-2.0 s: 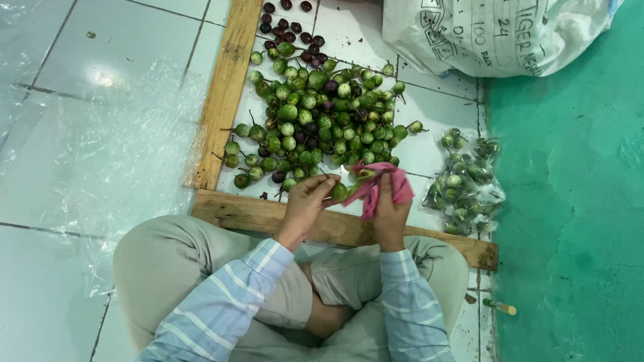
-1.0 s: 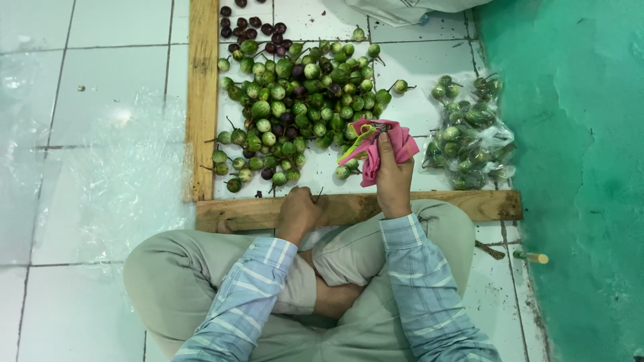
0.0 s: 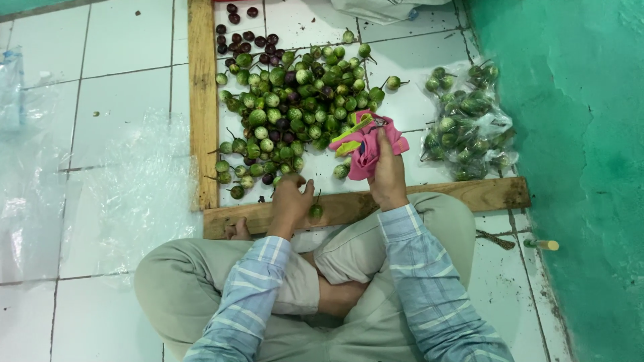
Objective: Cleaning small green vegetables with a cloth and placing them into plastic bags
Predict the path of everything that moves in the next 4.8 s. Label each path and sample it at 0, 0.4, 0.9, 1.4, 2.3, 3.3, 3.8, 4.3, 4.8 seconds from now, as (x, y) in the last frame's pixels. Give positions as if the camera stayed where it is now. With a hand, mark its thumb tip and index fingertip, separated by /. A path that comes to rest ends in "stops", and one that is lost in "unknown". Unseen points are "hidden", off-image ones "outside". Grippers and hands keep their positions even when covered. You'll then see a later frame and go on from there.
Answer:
pink cloth: (369, 144) (377, 139) (381, 134) (318, 168) (337, 143) (323, 158) (332, 159) (328, 152) (331, 160)
small round green eggplant: hidden (341, 171) (325, 156) (321, 157) (310, 158) hidden hidden hidden hidden
left hand: (311, 180)/(304, 182) (340, 176)/(335, 160) (325, 157)/(322, 148) (312, 167)/(310, 156) (302, 160)/(304, 150) (315, 168)/(315, 158) (315, 167)/(314, 159) (313, 164)/(315, 156) (311, 166)/(313, 160)
right hand: (380, 135)/(373, 136) (396, 126)/(381, 132) (398, 122)/(385, 125) (307, 169)/(310, 162) (354, 127)/(347, 130) (304, 151)/(300, 147) (327, 150)/(324, 162) (316, 135)/(307, 134) (328, 150)/(324, 163)

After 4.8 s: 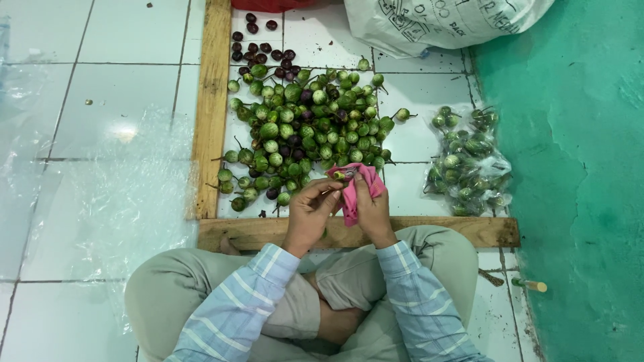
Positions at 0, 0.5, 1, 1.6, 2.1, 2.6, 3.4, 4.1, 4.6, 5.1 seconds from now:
pink cloth: (358, 187) (344, 184) (342, 186) (344, 185) (341, 184) (343, 186) (353, 188) (355, 188) (351, 196) (331, 218)
left hand: (337, 191)/(340, 185) (324, 182)/(323, 174) (326, 181)/(323, 175) (325, 183)/(324, 170) (326, 181)/(321, 171) (328, 183)/(328, 176) (342, 198)/(336, 179) (341, 197)/(340, 180) (339, 202)/(336, 194) (312, 213)/(315, 206)
right hand: (356, 176)/(350, 188) (327, 197)/(329, 192) (335, 194)/(333, 184) (331, 190)/(335, 182) (318, 200)/(330, 185) (333, 189)/(339, 198) (334, 187)/(341, 192) (333, 187)/(339, 183) (345, 190)/(340, 185) (329, 214)/(325, 204)

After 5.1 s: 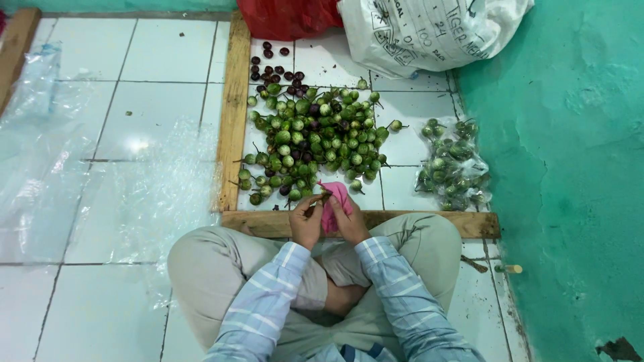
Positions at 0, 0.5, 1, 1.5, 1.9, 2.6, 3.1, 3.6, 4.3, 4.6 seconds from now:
pink cloth: (335, 203) (333, 211) (337, 208) (350, 203) (340, 209) (350, 183) (357, 170) (356, 172) (352, 174) (350, 175)
small round green eggplant: hidden hidden hidden (328, 201) hidden hidden hidden (317, 221) stops
left hand: (319, 201)/(322, 195) (327, 209)/(327, 202) (328, 205)/(328, 199) (320, 200)/(321, 197) (324, 207)/(322, 208) (302, 211)/(304, 220) (315, 216)/(313, 223) (322, 204)/(312, 207) (306, 179)/(295, 173) (308, 181)/(295, 174)
right hand: (334, 199)/(330, 193) (330, 201)/(329, 201) (328, 201)/(331, 200) (351, 188)/(343, 193) (338, 196)/(336, 208) (342, 181)/(344, 185) (351, 166)/(353, 170) (352, 167)/(353, 171) (346, 169)/(349, 171) (345, 170)/(348, 171)

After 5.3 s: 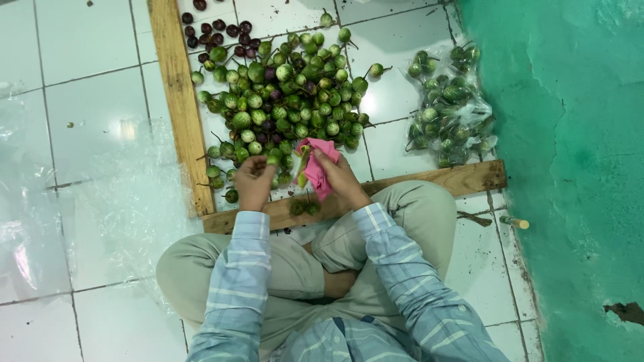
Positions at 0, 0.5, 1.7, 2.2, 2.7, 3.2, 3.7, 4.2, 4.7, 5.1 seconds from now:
pink cloth: (318, 165) (311, 177) (297, 159) (286, 154) (292, 163) (302, 163) (292, 170) (299, 164) stops
small round green eggplant: (270, 164) hidden hidden hidden (279, 155) (281, 159) (282, 160) (283, 161) stops
left hand: (276, 166)/(271, 161) (307, 182)/(304, 175) (295, 159)/(294, 153) (280, 147)/(284, 150) (276, 154)/(277, 161) (268, 158)/(275, 156) (284, 163)/(285, 158) (276, 162)/(279, 152) (286, 168)/(285, 158) (283, 165)/(288, 162)
right hand: (301, 151)/(307, 152) (301, 178)/(305, 175) (293, 154)/(297, 161) (275, 158)/(285, 158) (284, 161)/(292, 170) (296, 153)/(288, 168) (282, 163)/(289, 176) (299, 150)/(298, 168) (290, 155)/(295, 173) (299, 153)/(298, 165)

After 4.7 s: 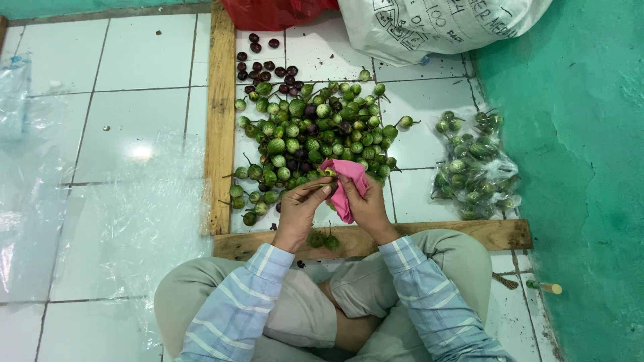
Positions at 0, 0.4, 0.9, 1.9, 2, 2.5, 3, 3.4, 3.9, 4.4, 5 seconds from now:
pink cloth: (345, 186) (345, 186) (343, 186) (346, 187) (346, 187) (346, 188) (344, 192) (378, 174) (387, 173) (385, 175) (374, 208)
small round green eggplant: (330, 181) (331, 185) (329, 181) (329, 179) (329, 180) (329, 179) (328, 184) (341, 205) (353, 238) (353, 237) (347, 242)
left hand: (331, 187)/(330, 177) (326, 185)/(331, 184) (327, 184)/(326, 180) (328, 187)/(326, 176) (328, 188)/(326, 177) (331, 190)/(327, 177) (332, 192)/(328, 179) (347, 208)/(344, 207) (359, 241)/(352, 231) (358, 239)/(346, 229) (347, 239)/(340, 228)
right hand: (340, 173)/(341, 192) (347, 174)/(343, 186) (336, 183)/(338, 189) (331, 186)/(337, 188) (332, 183)/(338, 189) (330, 186)/(336, 187) (332, 187)/(335, 191) (373, 167)/(374, 169) (386, 167)/(384, 166) (385, 169)/(382, 168) (368, 212)/(380, 194)

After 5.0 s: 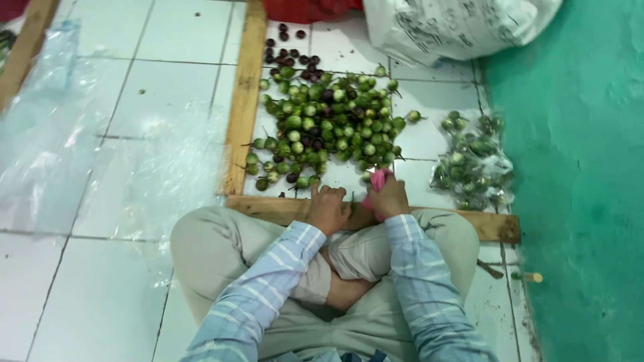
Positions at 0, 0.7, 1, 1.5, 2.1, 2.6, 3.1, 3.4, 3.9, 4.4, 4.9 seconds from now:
pink cloth: (375, 186) (375, 203) stops
small round green eggplant: (348, 209) hidden hidden hidden hidden hidden (347, 206) (347, 206) (347, 206) (361, 181) (383, 143)
small clear plastic bag: hidden hidden hidden (177, 178) (183, 163) (253, 144) (311, 151) (322, 159) (324, 151) (321, 153) (328, 154)
left hand: (348, 207)/(343, 197) (254, 190)/(251, 184) (177, 184)/(170, 178) (175, 179)/(160, 168) (149, 162)/(156, 158) (214, 155)/(222, 154) (343, 164)/(332, 143) (323, 158)/(328, 153) (316, 150)/(321, 150) (312, 143)/(316, 149) (318, 148)/(319, 156)
right hand: (370, 188)/(383, 175) (280, 202)/(285, 195) (208, 193)/(213, 189) (179, 179)/(189, 167) (204, 158)/(209, 156) (289, 121)/(280, 129) (339, 153)/(334, 167) (337, 156)/(333, 169) (346, 207)/(349, 188) (337, 209)/(344, 201) (389, 143)/(377, 136)

